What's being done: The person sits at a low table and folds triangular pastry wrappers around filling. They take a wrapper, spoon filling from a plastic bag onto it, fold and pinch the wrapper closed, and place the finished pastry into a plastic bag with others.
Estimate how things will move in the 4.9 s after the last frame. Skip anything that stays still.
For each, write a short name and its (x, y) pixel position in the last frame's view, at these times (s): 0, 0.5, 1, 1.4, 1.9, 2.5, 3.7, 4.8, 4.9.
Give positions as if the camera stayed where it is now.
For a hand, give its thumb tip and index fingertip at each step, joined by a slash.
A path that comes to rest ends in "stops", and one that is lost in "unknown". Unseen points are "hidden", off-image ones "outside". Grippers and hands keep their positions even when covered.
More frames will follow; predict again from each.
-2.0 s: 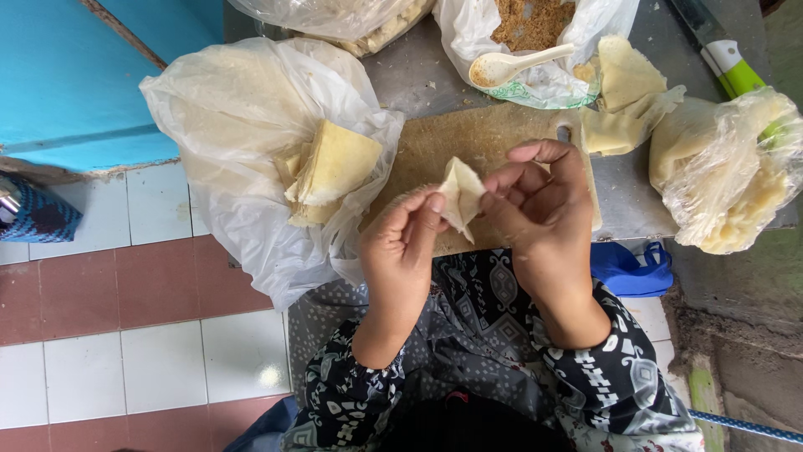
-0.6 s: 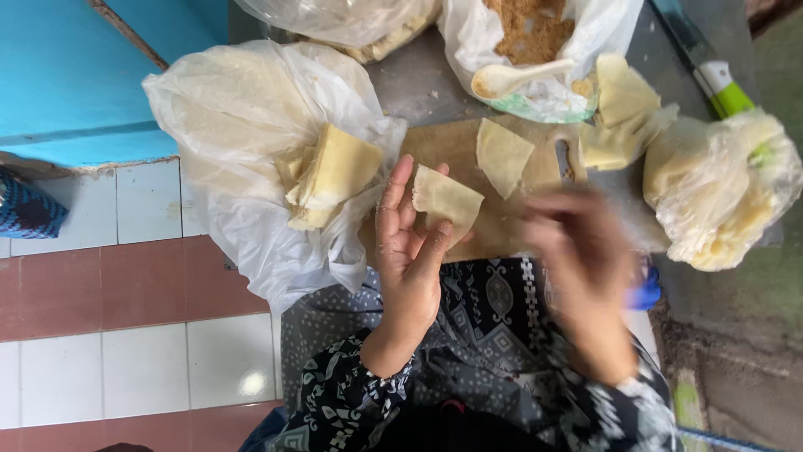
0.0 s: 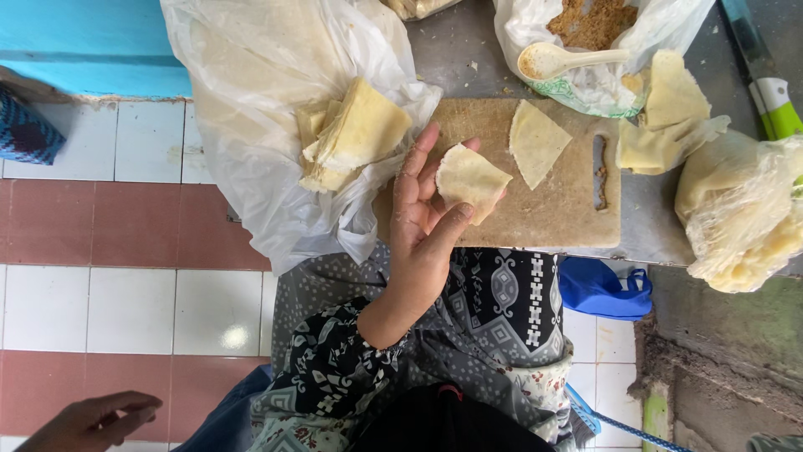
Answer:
triangular pastry wrapper: (470, 181) (485, 213) (498, 227) (497, 210) (488, 213) (488, 213) (488, 213) (471, 202) (480, 194)
triangular pastry wrapper: (536, 142) (536, 142) (536, 142) (536, 142) (533, 137) (500, 205) (515, 209) (420, 197) (417, 180)
left hand: (470, 204)/(432, 130) (467, 212)/(439, 151) (470, 219)/(444, 166) (460, 204)/(454, 150) (462, 206)/(460, 183) (465, 213)/(467, 190) (470, 193)/(468, 164) (399, 168)/(400, 171) (403, 148)/(404, 152)

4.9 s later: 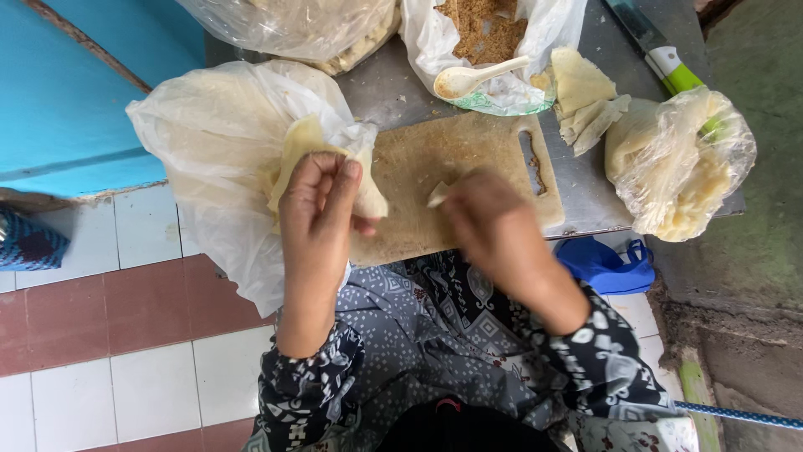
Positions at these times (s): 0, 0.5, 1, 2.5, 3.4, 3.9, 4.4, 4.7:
triangular pastry wrapper: (440, 195) (589, 79) stops
triangular pastry wrapper: (366, 191) (445, 200) (444, 204) (448, 185) stops
left hand: (353, 168)/(357, 172) (445, 240)/(443, 216) (437, 242)/(436, 230) (404, 232)/(407, 211) (432, 190)/(425, 185) (467, 177)/(467, 166) (453, 166)/(455, 151) (433, 184)/(422, 133)
right hand: (461, 209)/(462, 199) (557, 148)/(549, 137) (479, 187)/(475, 168) (712, 225)/(706, 209) (716, 210)/(689, 186) (725, 201)/(695, 195) (764, 193)/(746, 169) (572, 198)/(539, 174)

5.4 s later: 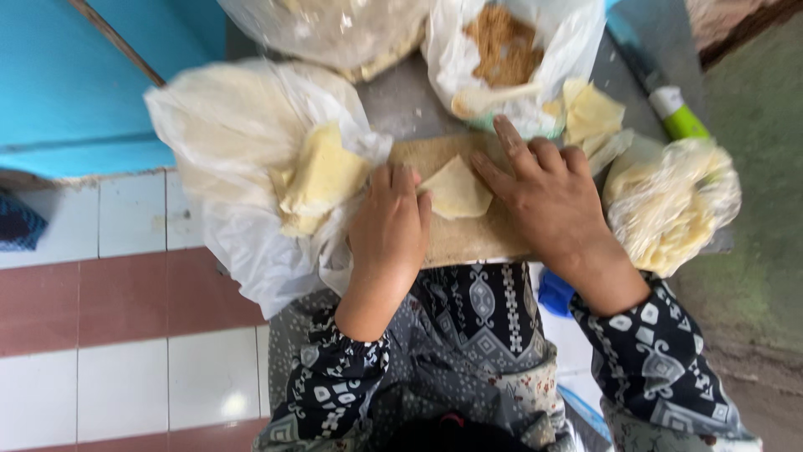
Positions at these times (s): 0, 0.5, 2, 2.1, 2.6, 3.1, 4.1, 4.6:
white plastic spoon: (493, 97) (493, 97) (537, 56) (526, 57) (527, 64) (509, 167) (565, 191) (511, 61)
left hand: (429, 199)/(415, 185) (427, 190)/(417, 176) (426, 207)/(410, 167) (424, 206)/(405, 167) (410, 202)/(396, 165) (407, 199)/(401, 176) (432, 191)/(425, 192) (439, 206)/(435, 198)
right hand: (510, 197)/(472, 157) (510, 194)/(476, 151) (581, 47)/outside (569, 51)/outside (572, 66)/(614, 13) (575, 177)/(613, 124) (553, 177)/(556, 145) (475, 199)/(496, 129)

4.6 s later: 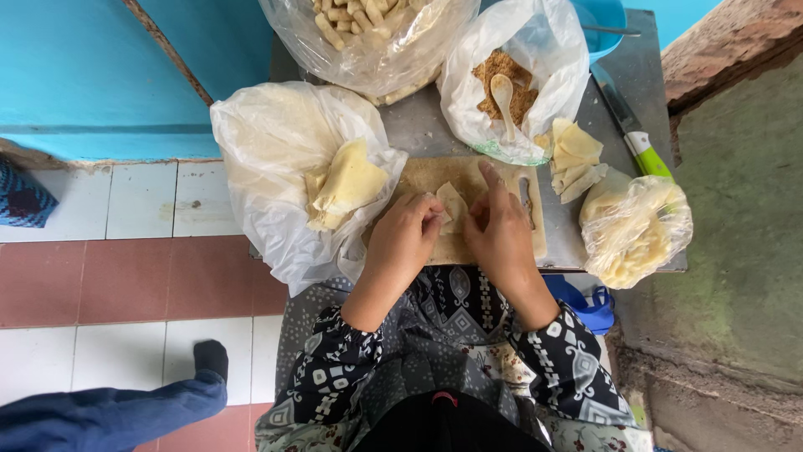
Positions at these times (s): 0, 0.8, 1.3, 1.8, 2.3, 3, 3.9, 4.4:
left hand: (438, 219)/(436, 212) (438, 222)/(440, 216) (432, 241)/(432, 230) (435, 222)/(429, 214) (431, 213)/(423, 208) (434, 206)/(427, 197) (434, 201)/(442, 176) (432, 181)/(437, 159)
right hand: (468, 215)/(489, 161) (457, 226)/(460, 180) (452, 229)/(474, 190) (446, 221)/(463, 173) (448, 218)/(465, 164) (444, 213)/(461, 153) (444, 207)/(465, 149) (443, 205)/(461, 150)

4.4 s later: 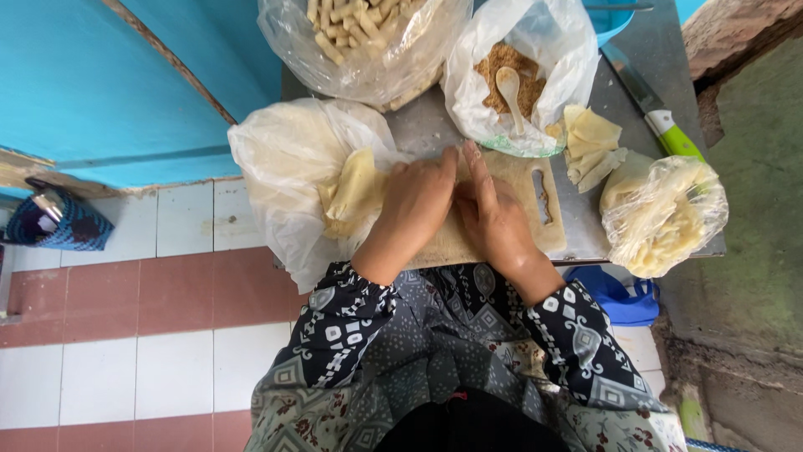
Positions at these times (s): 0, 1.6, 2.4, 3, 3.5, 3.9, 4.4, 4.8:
triangular pastry wrapper: (356, 187) (357, 174) (426, 222) (473, 225) stops
left hand: (445, 177)/(449, 156) (358, 201)/(326, 162) (416, 217)/(411, 195) (486, 258)/(485, 218) (456, 224)/(451, 217) (453, 223)/(445, 218) stops
right hand: (458, 201)/(471, 145) (414, 28)/(398, 0) (444, 213)/(450, 117) (679, 287)/(685, 249) (665, 299)/(680, 256) (673, 283)/(666, 261) (703, 297)/(687, 256) (675, 276)/(655, 252)

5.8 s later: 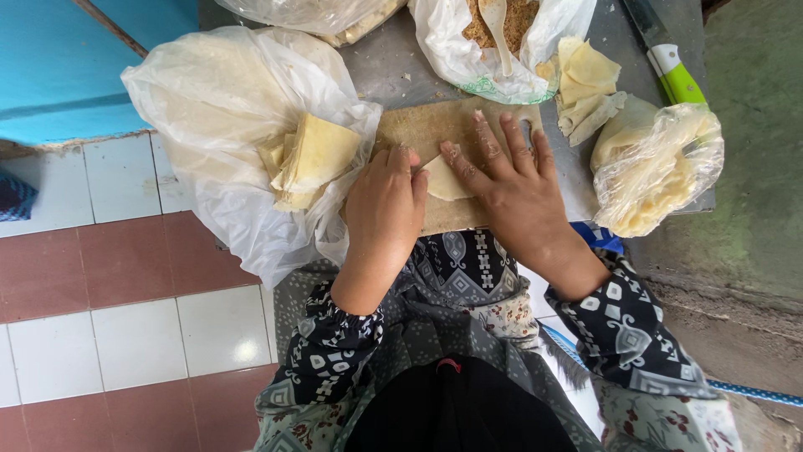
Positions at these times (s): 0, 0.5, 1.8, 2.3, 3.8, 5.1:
white plastic spoon: (499, 33) (499, 33) (532, 71) (482, 179) (504, 78) (504, 78)
left hand: (424, 173)/(412, 165) (423, 175)/(409, 176) (424, 172)/(415, 143) (427, 175)/(413, 134) (436, 185)/(428, 117) (440, 170)/(455, 120)
right hand: (483, 187)/(445, 146) (502, 192)/(463, 151) (572, 76)/(612, 50) (521, 199)/(536, 187) (457, 173)/(487, 89) (458, 178)/(501, 110)

